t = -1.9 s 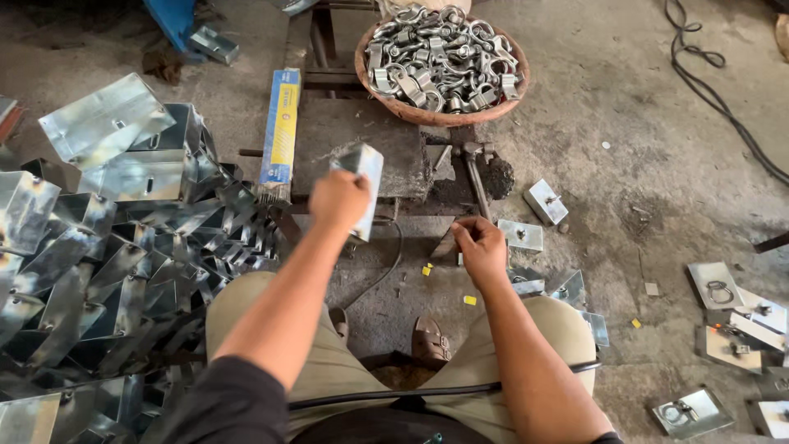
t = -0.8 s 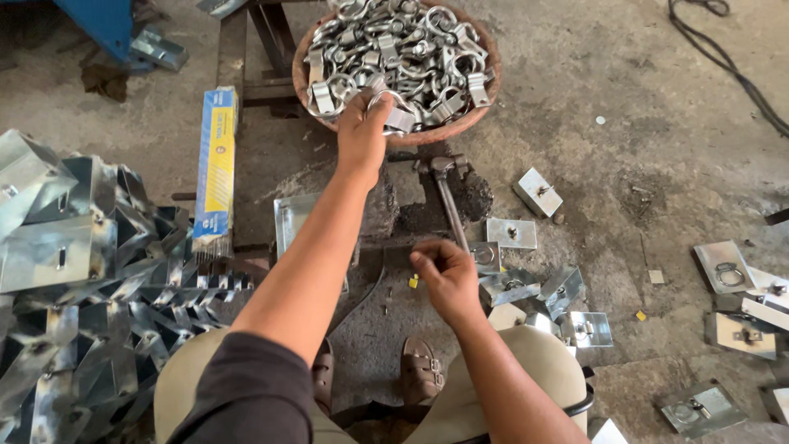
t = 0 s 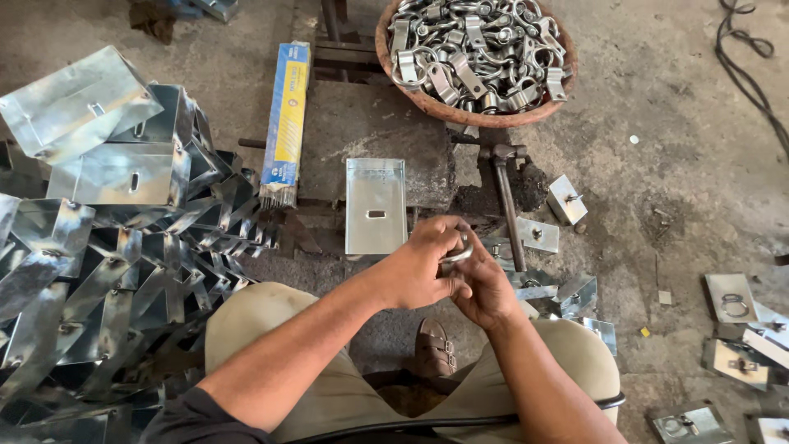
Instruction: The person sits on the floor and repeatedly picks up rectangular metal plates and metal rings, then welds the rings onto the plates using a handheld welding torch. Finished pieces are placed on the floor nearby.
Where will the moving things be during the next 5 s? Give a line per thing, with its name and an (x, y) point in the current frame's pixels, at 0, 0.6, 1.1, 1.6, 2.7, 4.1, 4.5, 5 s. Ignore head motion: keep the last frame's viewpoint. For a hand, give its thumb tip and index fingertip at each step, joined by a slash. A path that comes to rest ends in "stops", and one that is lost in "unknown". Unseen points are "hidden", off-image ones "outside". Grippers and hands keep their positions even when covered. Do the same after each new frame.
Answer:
slotted rectangular metal box plate: (375, 206) (375, 206) (375, 206) (375, 206) (382, 173) (392, 167) stops
metal ring with clip: (455, 250) (435, 228) (389, 191) (394, 194) (376, 133) (394, 158) stops
ball-peen hammer: (507, 197) (507, 197) (521, 192) (536, 176) (514, 204) stops
welding electrode holder with rod and cable: hidden hidden hidden hidden hidden hidden (752, 349) (547, 275)
left hand: (466, 290)/(454, 253) (438, 193)/(437, 201) (395, 167)/(388, 162) (402, 170)/(399, 167) (382, 189)/(378, 185) (383, 154)/(389, 147) (384, 152)/(388, 149) (377, 149)/(384, 145)
right hand: (461, 257)/(453, 221) (445, 260)/(475, 215) (525, 241)/(545, 213) (522, 238)/(528, 226) (523, 248)/(537, 236) (612, 393)/(596, 389) (784, 348)/(771, 340) (515, 281)/(548, 257)

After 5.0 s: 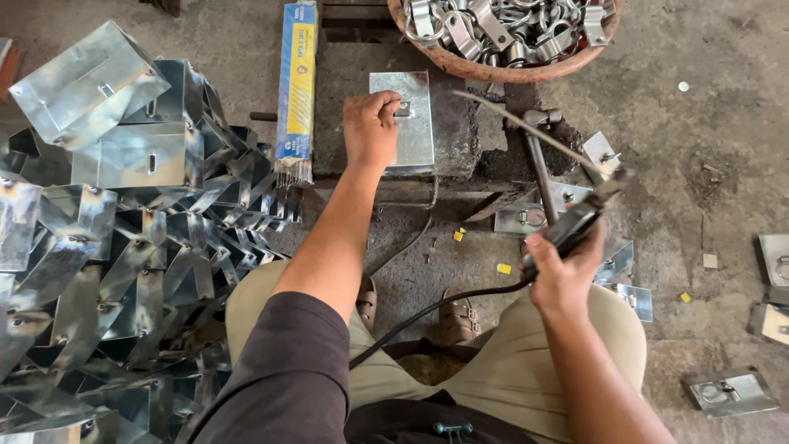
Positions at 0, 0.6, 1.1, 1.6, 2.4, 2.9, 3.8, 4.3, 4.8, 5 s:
slotted rectangular metal box plate: (403, 121) (403, 121) (403, 121) (403, 121) (403, 121) (403, 121) (385, 104) (420, 100) (443, 130) (444, 116)
metal ring with clip: (402, 110) (404, 110) (403, 109) hidden hidden (403, 113) (392, 97) (420, 117) (436, 151) (441, 136)
welding electrode holder with rod and cable: (571, 227) (534, 223) (534, 220) (530, 219) (529, 218) (550, 213) (558, 207) (569, 226) (607, 231) (610, 228)
left hand: (389, 103)/(396, 98) (395, 103)/(398, 99) (395, 102)/(398, 98) (392, 100)/(396, 96) (385, 115)/(398, 98) (392, 105)/(397, 97) (418, 154)/(356, 125) (372, 152)/(447, 154) (386, 181)/(464, 189) (382, 161)/(437, 152)
right hand: (536, 234)/(572, 208) (494, 242)/(529, 211) (492, 242)/(527, 206) (492, 244)/(526, 216) (488, 244)/(524, 211) (513, 230)/(546, 203) (528, 210)/(559, 191) (584, 216)/(579, 218) (619, 230)/(616, 203) (618, 234)/(614, 206)

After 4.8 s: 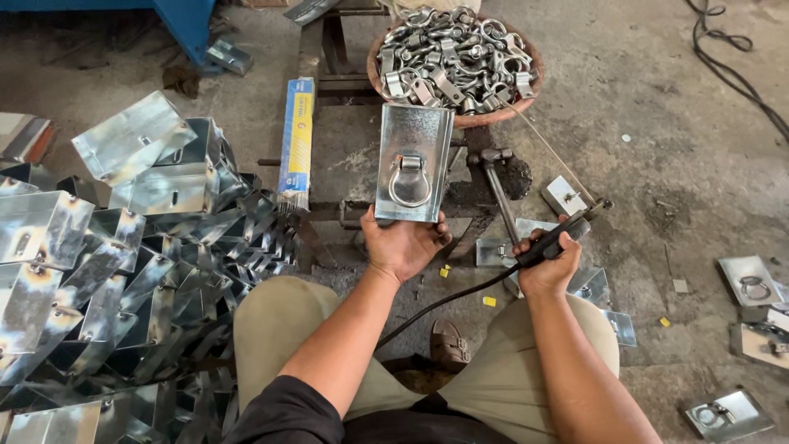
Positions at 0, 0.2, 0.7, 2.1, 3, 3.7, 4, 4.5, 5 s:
slotted rectangular metal box plate: (413, 163) (414, 155) (402, 178) (399, 171) (400, 170) (399, 176) stops
welding electrode holder with rod and cable: (557, 239) (560, 237) (531, 236) (515, 231) (514, 231) (538, 219) (437, 279) (415, 277) (419, 270)
left hand: (372, 204)/(433, 206) (368, 190)/(412, 184) (365, 212)/(360, 151) (362, 208)/(357, 148) (363, 205)/(357, 147) (425, 230)/(408, 206) (453, 298)/(447, 275) (464, 288)/(459, 265) (464, 289)/(459, 266)
right hand: (565, 236)/(561, 217) (566, 240)/(561, 220) (510, 246)/(527, 226) (491, 244)/(509, 229) (491, 242)/(508, 226) (524, 230)/(537, 210) (415, 294)/(431, 253) (386, 293)/(390, 255) (388, 287)/(391, 247)

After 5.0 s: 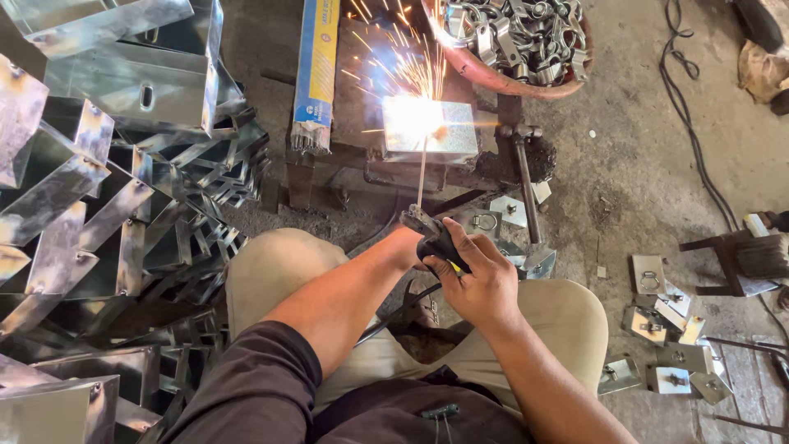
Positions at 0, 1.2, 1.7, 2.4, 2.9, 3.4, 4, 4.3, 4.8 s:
slotted rectangular metal box plate: (429, 128) (429, 128) (429, 128) (429, 128) (412, 116) (492, 221) (719, 361) (719, 361) hidden
metal ring with clip: (434, 124) (434, 124) (434, 124) (434, 124) (420, 112) (569, 236) (721, 363) hidden hidden
welding electrode holder with rod and cable: (436, 241) (439, 239) (440, 237) (665, 297) (563, 374) (551, 398) hidden hidden hidden
left hand: (460, 265)/(455, 240) (458, 267)/(453, 241) (458, 267)/(453, 241) (445, 169)/(436, 119) (396, 150)/(410, 57) (568, 255)/(572, 219) (593, 261)/(604, 227) (406, 128)/(387, 109) (91, 3)/outside
right hand: (428, 259)/(448, 218) (431, 257)/(446, 217) (431, 257)/(448, 216) (721, 303)/(663, 289) (566, 372)/(544, 363) (554, 397)/(549, 405) (634, 405)/(627, 411) (681, 294)/(677, 300) (506, 211)/(503, 210)

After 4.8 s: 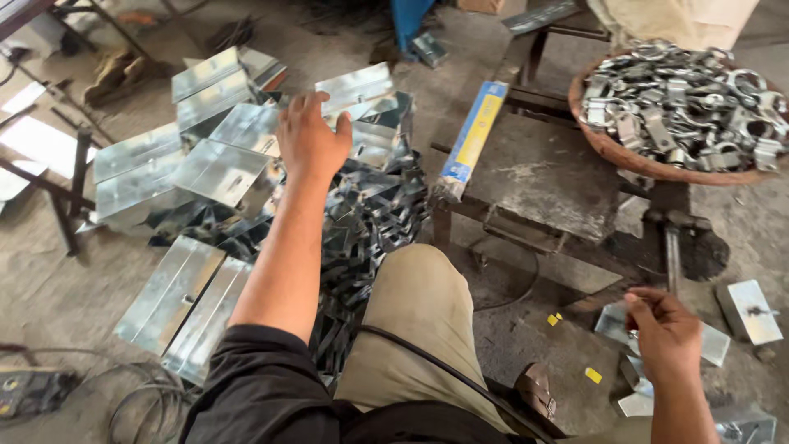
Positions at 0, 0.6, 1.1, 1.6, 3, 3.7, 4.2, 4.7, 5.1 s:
ball-peen hammer: (672, 250) (672, 250) (672, 250) (672, 250) (672, 250) (651, 269) outside (547, 294) (786, 387)
slotted rectangular metal box plate: (253, 130) (368, 130) (525, 213) (525, 205) (528, 238) stops
metal ring with clip: hidden hidden hidden hidden (565, 172) (538, 216) (542, 224) (539, 221) (536, 234)
left hand: (343, 117)/(323, 98) (355, 101)/(355, 123) (518, 258)/(515, 255) (478, 203)/(477, 174) (581, 161)/(575, 162) (549, 202)/(550, 199) (557, 209)/(555, 210) (551, 206)/(545, 204) (532, 213)/(531, 200)
right hand: (630, 296)/(629, 296) (581, 282)/(580, 277) (580, 272)/(580, 270) (582, 282)/(586, 276) (576, 271)/(580, 265) (645, 309)/(662, 301) (751, 310)/(746, 285) (563, 341)/(571, 342) (696, 383)/(687, 343)

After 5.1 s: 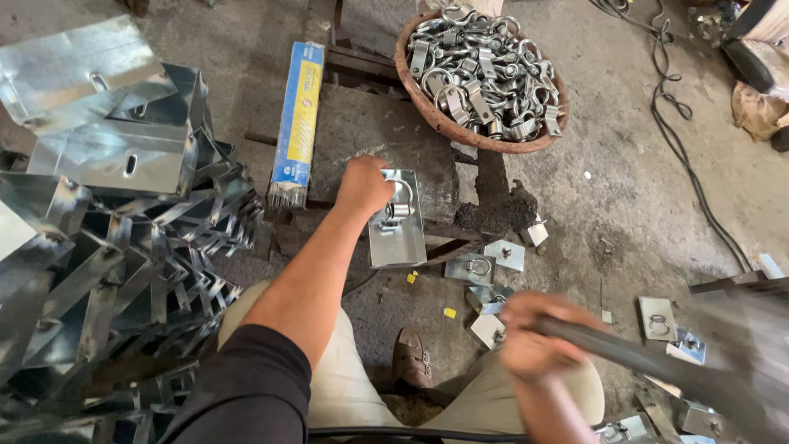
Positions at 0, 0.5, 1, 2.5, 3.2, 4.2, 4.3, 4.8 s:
ball-peen hammer: (660, 368) (506, 214) (499, 219) (542, 206) stops
welding electrode holder with rod and cable: hidden hidden hidden (579, 283) (498, 260) (498, 253) stops
slotted rectangular metal box plate: (397, 224) (395, 233) (400, 176) (390, 163) stops
metal ring with clip: (397, 201) (400, 212) (399, 178) (392, 160) (393, 158) hidden hidden hidden
left hand: (388, 180)/(385, 165) (398, 199)/(398, 180) (387, 245)/(387, 213) (384, 151)/(391, 147) (384, 148)/(387, 144) (381, 147)/(386, 140) (378, 148)/(385, 139) (369, 153)/(375, 146)
right hand: (574, 350)/(559, 311) (504, 261)/(506, 271) (489, 254)/(496, 239) (620, 274)/(591, 257) (473, 264)/(499, 246) (468, 265)/(493, 250) (467, 266)/(489, 255) (466, 266)/(493, 247)

